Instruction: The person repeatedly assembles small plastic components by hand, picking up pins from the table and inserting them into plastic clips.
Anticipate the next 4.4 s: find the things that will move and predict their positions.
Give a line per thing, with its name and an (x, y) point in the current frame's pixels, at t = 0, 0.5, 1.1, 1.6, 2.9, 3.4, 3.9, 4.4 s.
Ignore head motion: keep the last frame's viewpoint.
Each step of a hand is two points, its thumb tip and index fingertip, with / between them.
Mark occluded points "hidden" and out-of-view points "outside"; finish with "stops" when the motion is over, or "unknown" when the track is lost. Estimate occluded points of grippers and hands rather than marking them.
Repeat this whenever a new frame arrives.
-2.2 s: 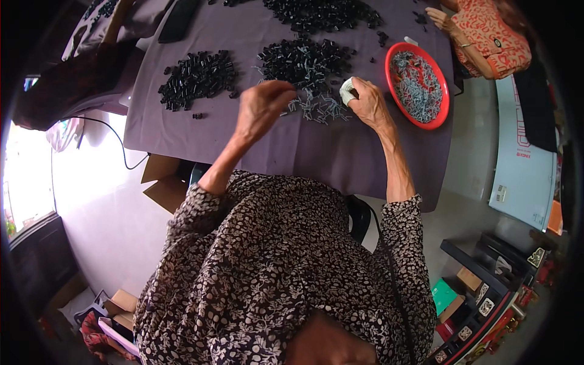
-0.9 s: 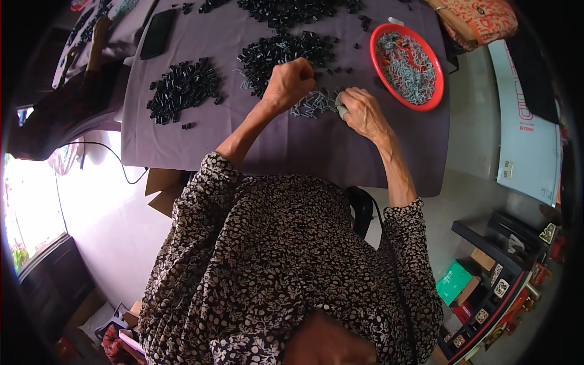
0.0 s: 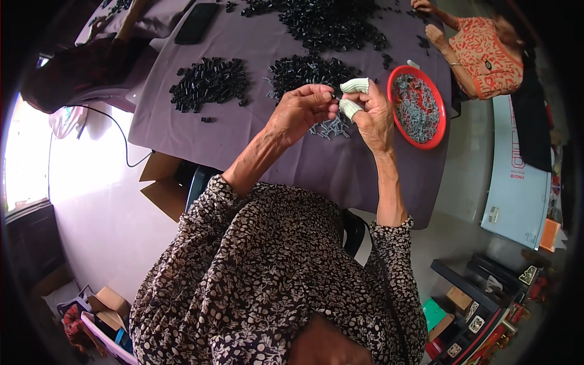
small black plastic clip: (333, 95) (333, 98) (335, 104) (339, 127) (342, 131) (343, 136) (321, 117) (317, 105)
small grey pin: (339, 99) (338, 103) (338, 107) (342, 125) (346, 129) (346, 134) (325, 115) (323, 109)
left hand: (324, 91)/(330, 91) (325, 94)/(330, 94) (328, 103)/(330, 103) (333, 127)/(336, 124) (337, 130)/(341, 128) (339, 137)/(342, 133) (317, 116)/(319, 114) (312, 103)/(316, 101)
right hand: (345, 104)/(346, 87) (345, 105)/(345, 90) (343, 111)/(343, 92) (348, 134)/(346, 117) (354, 133)/(352, 118) (354, 138)/(349, 123) (339, 107)/(337, 101) (332, 111)/(330, 106)

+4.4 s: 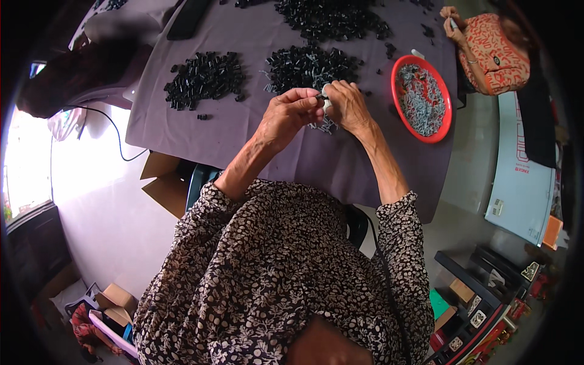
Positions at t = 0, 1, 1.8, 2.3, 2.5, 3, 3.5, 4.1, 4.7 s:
small black plastic clip: (318, 98) (315, 92) (356, 75) (367, 78) (365, 77) (361, 77) (360, 79) (359, 81) (352, 85)
small grey pin: (324, 102) (320, 90) (360, 70) (373, 76) (371, 77) (368, 77) (366, 77) hidden hidden
small black plastic clip half: (324, 98) (333, 92) (360, 80) (380, 71) (378, 76) (375, 76) (374, 75) (364, 78) (357, 89)
left hand: (312, 96)/(317, 94) (310, 93)/(312, 91) (353, 77)/(355, 72) (363, 83)/(367, 76) (361, 81)/(365, 75) (358, 80)/(361, 75) (356, 80)/(360, 76) (355, 82)/(358, 78) (345, 84)/(347, 86)
right hand: (334, 103)/(332, 97) (336, 99)/(339, 93) (370, 88)/(374, 77) (388, 78)/(384, 64) (384, 81)/(381, 68) (381, 80)/(379, 68) (380, 80)/(376, 68) (370, 84)/(368, 74) (358, 98)/(362, 83)

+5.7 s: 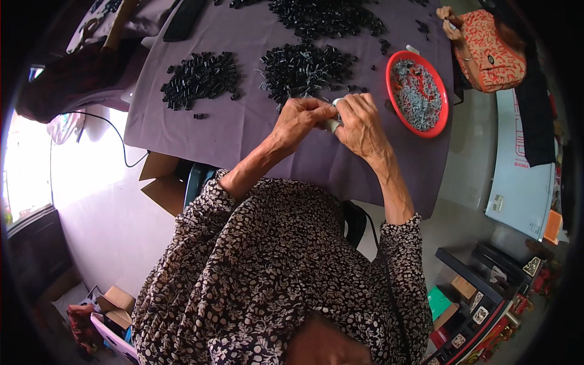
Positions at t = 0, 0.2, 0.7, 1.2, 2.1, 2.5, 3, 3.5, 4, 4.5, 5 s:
small black plastic clip: hidden hidden hidden hidden hidden hidden (326, 90) (334, 93) (342, 99) (340, 111) (342, 111)
left hand: (332, 109)/(334, 113) (330, 123)/(330, 127) (326, 126)/(327, 131) (236, 90)/(230, 82) (332, 85)/(332, 76) (337, 87)/(335, 87) (318, 88)/(322, 88) (327, 91)/(332, 90) (337, 97)/(341, 97) (337, 112)/(338, 112) (337, 114)/(338, 113)
right hand: (337, 117)/(341, 110) (329, 129)/(337, 124) (329, 132)/(335, 127) (355, 91)/(355, 87) (344, 91)/(348, 89) (347, 91)/(353, 88) (357, 107)/(353, 104) (359, 110)/(359, 101) (357, 108)/(358, 98) (354, 117)/(357, 109) (352, 115)/(354, 109)

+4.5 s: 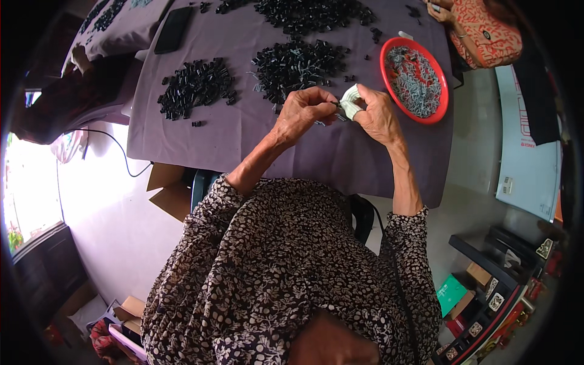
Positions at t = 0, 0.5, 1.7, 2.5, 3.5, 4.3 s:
small black plastic clip: (337, 104) (339, 104) (315, 86) (315, 84) (335, 78) (334, 77)
small grey pin: (340, 103) (342, 104) (318, 82) (319, 79) (338, 72) (338, 72)
left hand: (333, 105)/(335, 105) (334, 107)/(336, 107) (311, 87)/(313, 87) (311, 86)/(313, 86) (331, 81)/(335, 79) (332, 79)/(335, 77)
right hand: (352, 109)/(354, 101) (350, 107)/(351, 100) (342, 85)/(343, 80) (347, 87)/(347, 81) (349, 91)/(348, 79) (348, 94)/(347, 81)

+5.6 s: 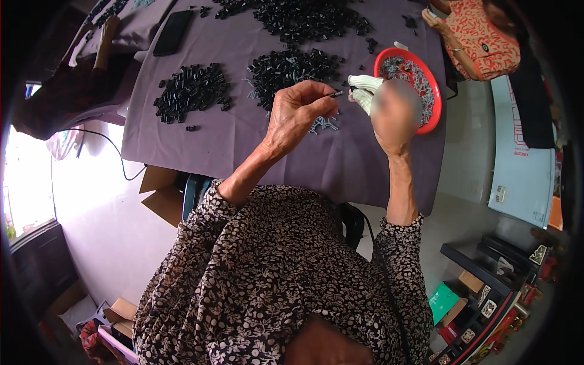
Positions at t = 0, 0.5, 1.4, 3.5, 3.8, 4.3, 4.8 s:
small black plastic clip half: (352, 89) (341, 96) (337, 95) hidden hidden hidden hidden
left hand: (331, 98)/(333, 97) (333, 103)/(334, 98) (330, 100)/(333, 100) (280, 106)/(280, 103) (215, 96)/(210, 90) (291, 168)/(308, 148) (343, 322)/(364, 292)
right hand: (360, 94)/(355, 80) (356, 98)/(343, 86) (344, 108)/(345, 96) (338, 107)/(336, 99) (342, 86)/(332, 81) (357, 93)/(349, 87) (352, 93)/(347, 87)

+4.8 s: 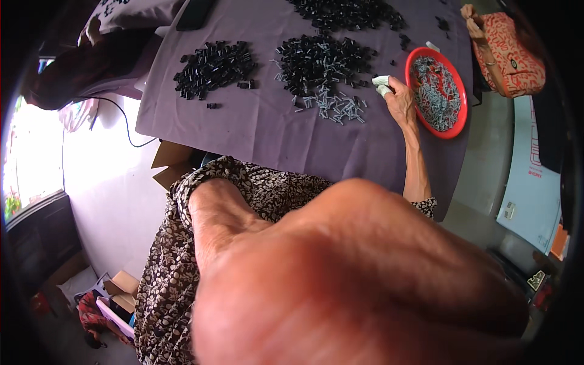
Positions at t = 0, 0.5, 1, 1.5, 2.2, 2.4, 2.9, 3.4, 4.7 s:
small black plastic clip: hidden hidden hidden hidden (359, 86) (351, 77) (337, 83) (345, 92) (355, 113)
left hand: (386, 332)/(405, 302) outside/(371, 345) (330, 137)/(332, 130) (342, 121)/(342, 117) (355, 82)/(356, 83) (347, 77)/(348, 77) (333, 83)/(337, 82) (339, 90)/(343, 89) (350, 114)/(355, 110)
right hand: (381, 87)/(376, 80) (373, 88)/(371, 77) (369, 87)/(370, 80) (366, 90)/(372, 86) (368, 90)/(365, 83) (373, 90)/(367, 83) (366, 112)/(368, 108) (369, 111)/(369, 104) (363, 112)/(363, 96)

